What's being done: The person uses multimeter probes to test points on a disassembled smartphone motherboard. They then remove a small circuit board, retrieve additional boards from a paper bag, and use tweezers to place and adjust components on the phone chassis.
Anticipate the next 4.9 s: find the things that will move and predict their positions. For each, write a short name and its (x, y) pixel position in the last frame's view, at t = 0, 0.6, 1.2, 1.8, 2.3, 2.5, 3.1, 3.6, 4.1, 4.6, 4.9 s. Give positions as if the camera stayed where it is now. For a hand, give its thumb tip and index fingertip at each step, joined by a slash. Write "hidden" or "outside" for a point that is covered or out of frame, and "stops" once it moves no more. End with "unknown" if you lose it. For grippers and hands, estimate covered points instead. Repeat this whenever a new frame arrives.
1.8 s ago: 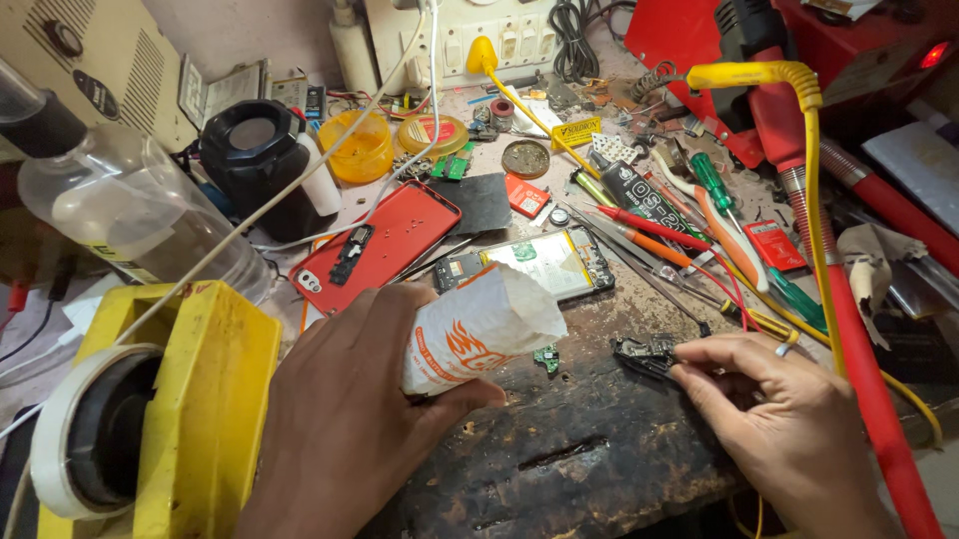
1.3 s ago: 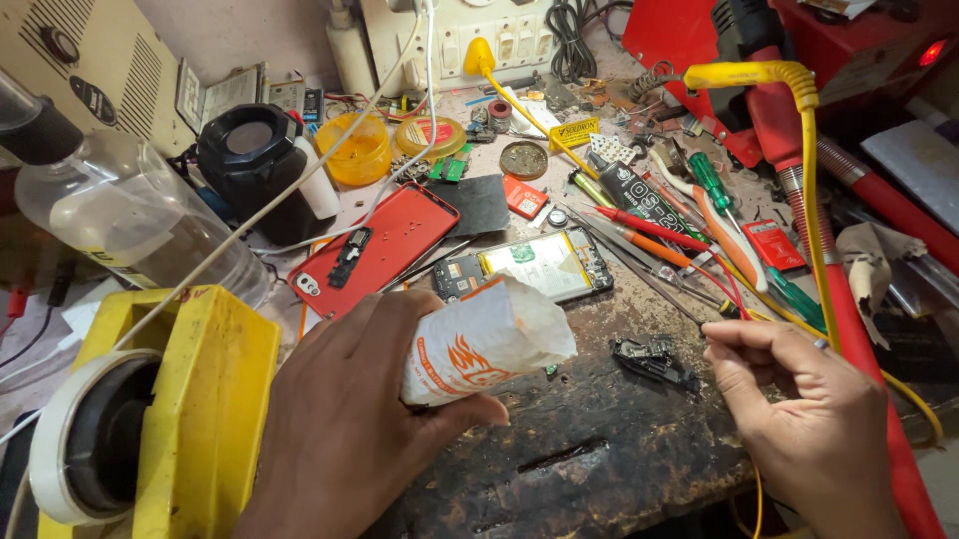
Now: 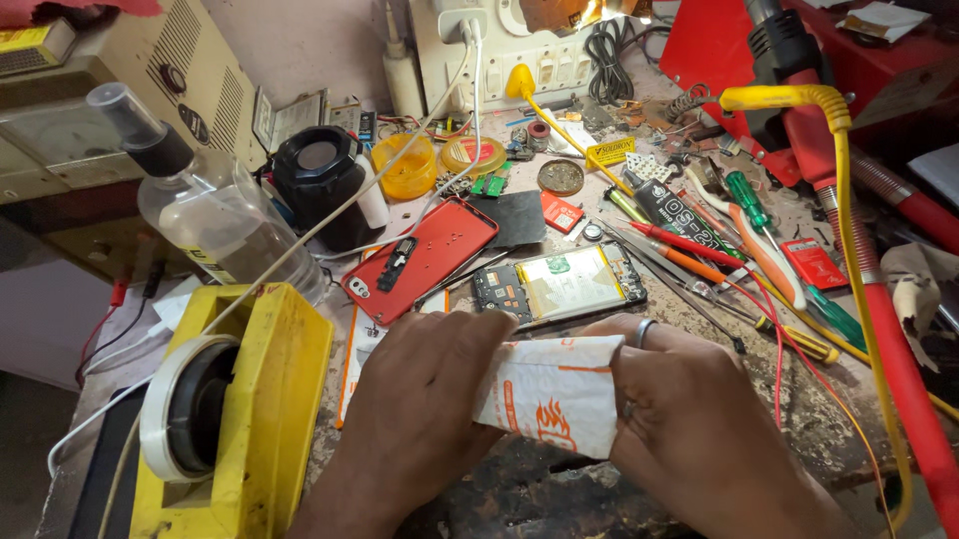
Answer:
white paper bag with orange print: (548, 392) (530, 354) (532, 349) (532, 345) (525, 340) (528, 339) (524, 338) (528, 342) stops
long green circuit board with cutout: hidden (625, 347) (654, 328) (687, 346) (673, 434) (673, 434) (674, 442) (685, 359) (680, 347) stops
left hand: (512, 404)/(504, 321) (538, 412)/(480, 286) (541, 411)/(486, 294) (536, 402)/(483, 293) stops
right hand: (582, 422)/(581, 379) (696, 345)/(678, 349) (735, 334)/(711, 329) (709, 378)/(705, 317) (693, 472)/(705, 415) (703, 479)/(737, 414) (712, 486)/(736, 436) (714, 393)/(742, 368) (690, 447)/(710, 410) (720, 417)/(712, 393) (715, 413)/(716, 391)

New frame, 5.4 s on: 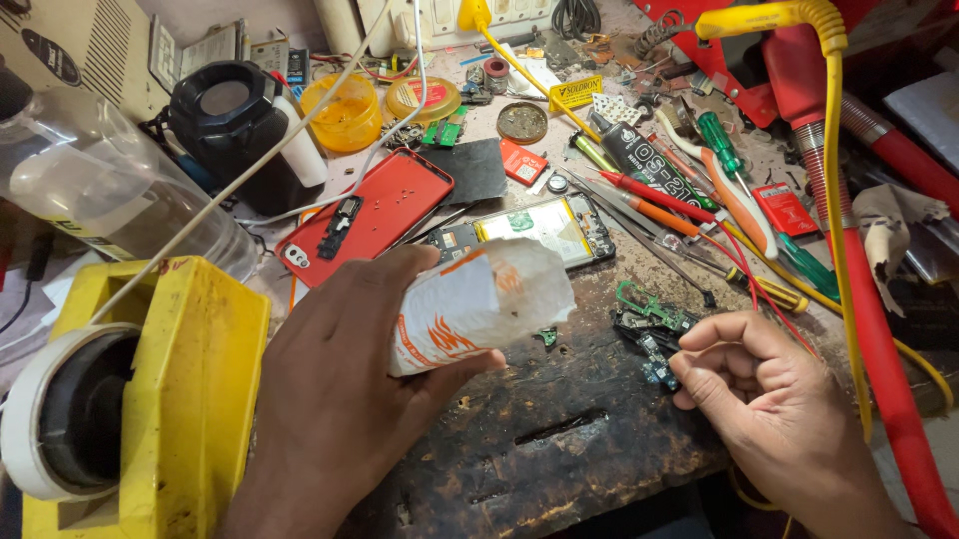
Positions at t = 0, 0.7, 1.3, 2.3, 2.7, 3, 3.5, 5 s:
white paper bag with orange print: (477, 307) (446, 288) (445, 287) (458, 292) (346, 229) (388, 252) outside outside
small blue circuit board: (658, 365) (629, 383) (607, 379) (588, 374) stops
left hand: (493, 367)/(419, 255) (489, 345)/(390, 241) (491, 351)/(394, 244) (501, 359)/(414, 245) (445, 273)/(310, 202) (493, 325)/(329, 209) (495, 314)/(240, 180) (560, 426)/(545, 317)
right hand: (681, 368)/(680, 347) (675, 408)/(657, 348) (607, 412)/(599, 339) (622, 416)/(633, 337) (656, 383)/(659, 342) (582, 405)/(604, 258) outside (603, 366)/(606, 319)

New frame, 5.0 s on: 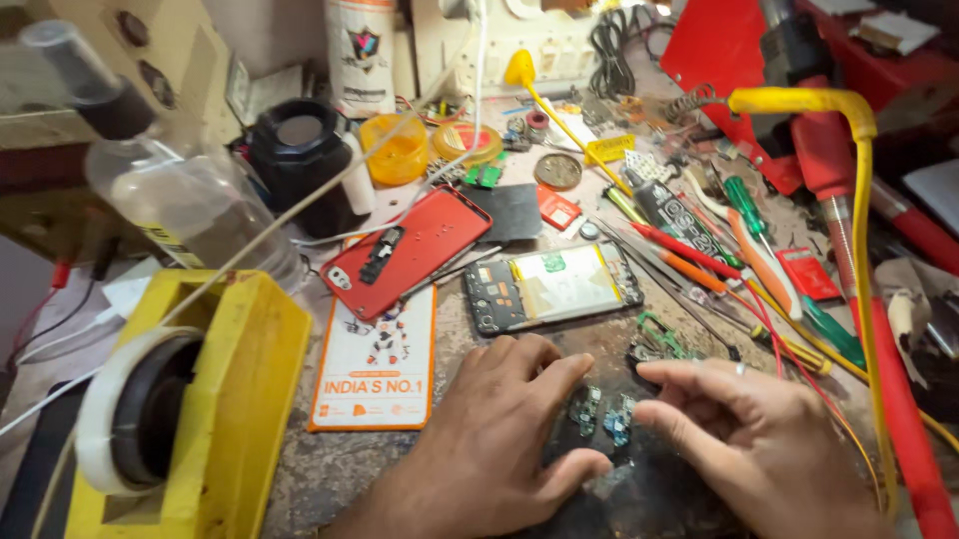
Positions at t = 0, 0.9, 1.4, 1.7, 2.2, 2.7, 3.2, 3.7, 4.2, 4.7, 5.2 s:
small blue circuit board: (619, 422) (606, 365) (607, 367) (603, 370) (601, 374) (603, 376) (608, 386) (597, 375) (594, 374) (601, 371) (589, 377)
small green circuit board: (586, 410) (585, 360) (583, 364) (587, 368) (586, 371) (599, 381) (617, 393) (612, 382) (607, 382) (605, 393) (599, 402)
left hand: (598, 470)/(586, 363) (573, 363)/(586, 321) (588, 394)/(585, 331) (594, 402)/(594, 327) (584, 404)/(592, 330) (609, 418)/(609, 344) (609, 432)/(614, 345) (620, 422)/(605, 350) (615, 419)/(605, 341) (598, 390)/(605, 356) (589, 386)/(591, 374)
right hand: (636, 413)/(639, 368) (625, 386)/(625, 339) (627, 399)/(624, 350) (627, 402)/(625, 351) (634, 400)/(622, 354) (633, 413)/(622, 362) (639, 415)/(632, 366) (648, 410)/(630, 356) (634, 399)/(622, 343) (631, 413)/(620, 361) (588, 450)/(592, 355)

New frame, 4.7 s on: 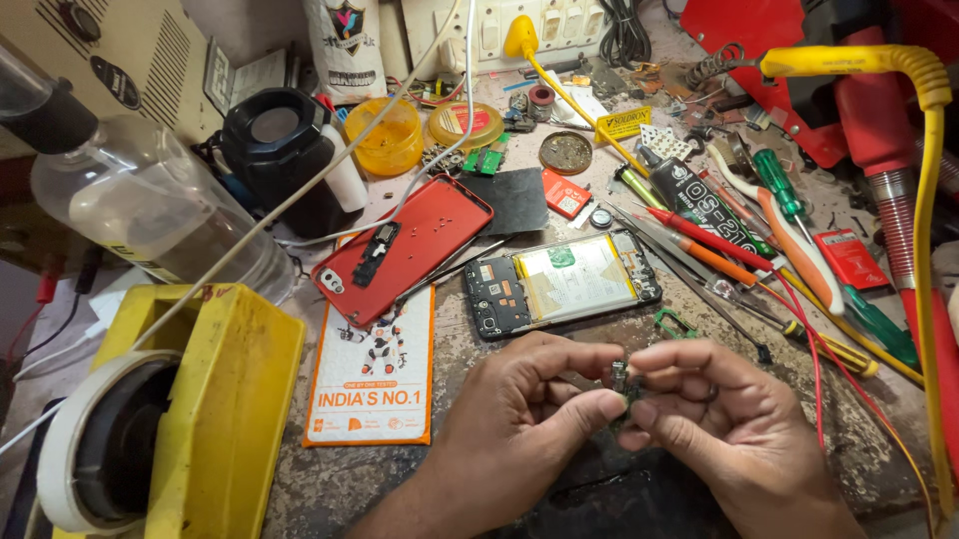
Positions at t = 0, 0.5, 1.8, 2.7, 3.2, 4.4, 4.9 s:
small blue circuit board: (620, 382) (606, 392) (616, 403) (629, 413) (626, 418) (594, 369) (602, 377)
small green circuit board: (625, 401) (618, 412) (628, 417) (635, 421) (633, 428) (685, 332) (705, 326)
left hand: (617, 404)/(624, 363) (607, 397)/(609, 382) (603, 388)/(617, 381) (617, 408)/(610, 336) (620, 414)/(607, 340) (578, 363)/(585, 356) (583, 365)/(598, 355)
right hand: (654, 421)/(642, 362) (606, 463)/(610, 360) (614, 463)/(618, 362) (626, 467)/(629, 368) (620, 474)/(623, 378) (673, 360)/(704, 296) (616, 427)/(622, 338)

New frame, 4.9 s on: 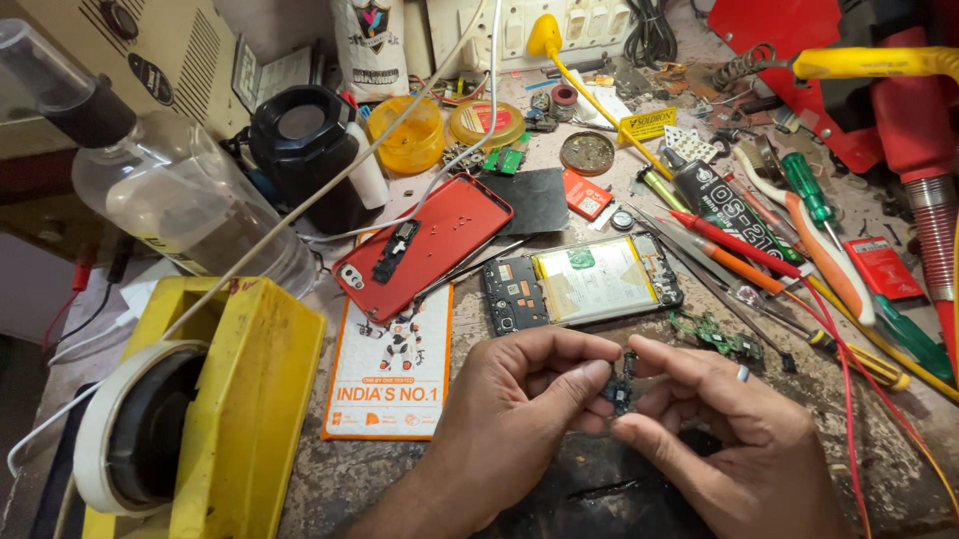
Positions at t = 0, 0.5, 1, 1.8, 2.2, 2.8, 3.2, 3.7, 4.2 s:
small blue circuit board: (620, 383) (624, 388) (579, 349) (629, 356) (702, 339) (690, 350) (632, 358) stops
opened smartphone with exposed battery: (581, 283) (581, 283) (581, 283) (581, 283) (588, 288) (554, 355) (544, 357) stops
left hand: (601, 370)/(617, 360) (603, 376)/(612, 339) (575, 346)/(579, 321) (617, 368)/(614, 335) (651, 341)/(615, 249) (606, 420)/(597, 306) (607, 423)/(600, 322) stops
right hand: (632, 434)/(641, 344) (634, 438)/(643, 353) (761, 364)/(784, 328) (672, 388)/(667, 342) (714, 369)/(714, 306) (703, 362)/(697, 350) (653, 364)/(638, 329) (647, 360)/(634, 335) (632, 360)/(633, 336)

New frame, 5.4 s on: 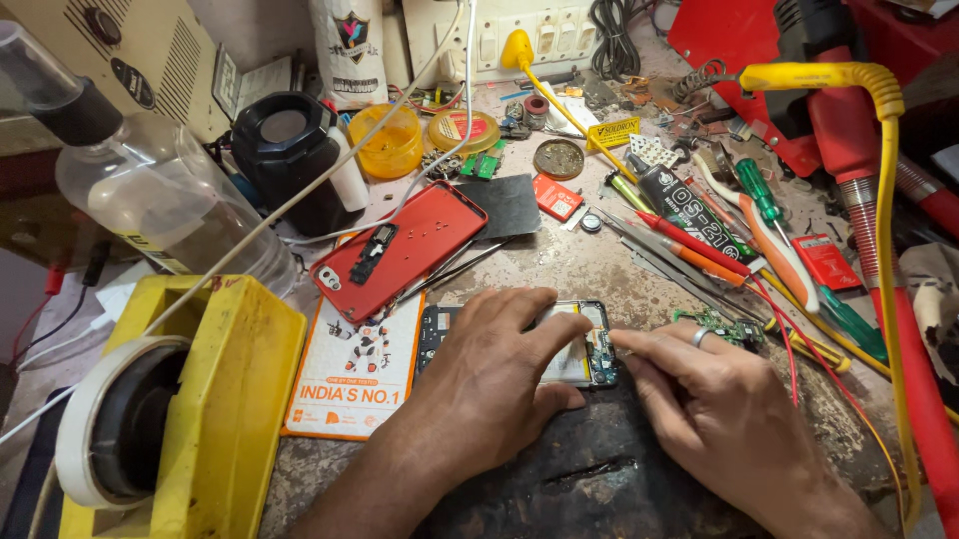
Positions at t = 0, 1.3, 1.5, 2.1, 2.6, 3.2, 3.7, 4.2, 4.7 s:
small blue circuit board: (601, 352) (598, 352) (598, 351) (608, 397) (573, 394) (568, 389) (569, 390) (570, 392) (562, 396)
opened smartphone with exposed battery: (517, 344) (515, 346) (515, 346) (536, 362) (556, 327) (556, 317) stops
left hand: (578, 404)/(586, 321) (576, 407)/(586, 343) (578, 406)/(591, 342) (575, 430)/(594, 337) (525, 359)/(522, 304) (546, 388)/(535, 324) stops
right hand: (636, 370)/(619, 335) (650, 393)/(613, 360) (650, 394)/(610, 362) (628, 431)/(619, 409) (572, 416)/(583, 384) (574, 417)/(555, 362) (576, 423)/(549, 368) (574, 424)/(559, 369) (580, 419)/(566, 386)

